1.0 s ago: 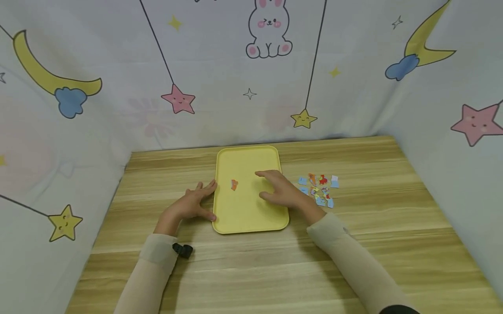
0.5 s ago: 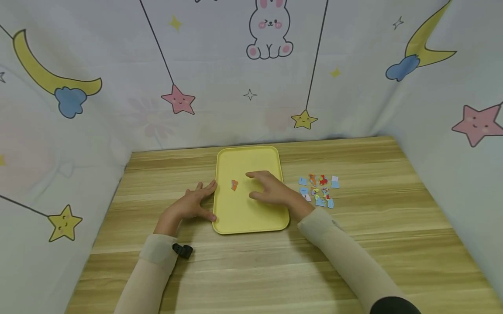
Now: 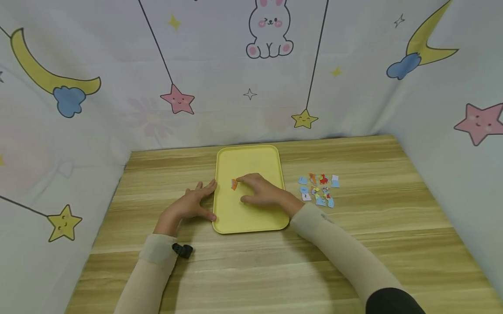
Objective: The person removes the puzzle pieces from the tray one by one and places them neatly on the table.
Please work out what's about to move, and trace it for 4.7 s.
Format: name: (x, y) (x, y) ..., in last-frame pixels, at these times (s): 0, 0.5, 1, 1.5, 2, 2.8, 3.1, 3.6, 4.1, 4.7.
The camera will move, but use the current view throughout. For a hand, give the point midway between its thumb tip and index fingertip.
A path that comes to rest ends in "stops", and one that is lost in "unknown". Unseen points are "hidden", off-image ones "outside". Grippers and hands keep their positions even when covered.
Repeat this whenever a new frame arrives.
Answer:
orange puzzle piece: (234, 184) (234, 184) (234, 188) (236, 193) (242, 194) (256, 191) (261, 189) (266, 188) (279, 186) (298, 186)
right hand: (236, 188) (232, 188) (230, 191) (231, 191) (237, 189) (252, 186) (258, 185) (263, 184) (276, 183) (295, 184)

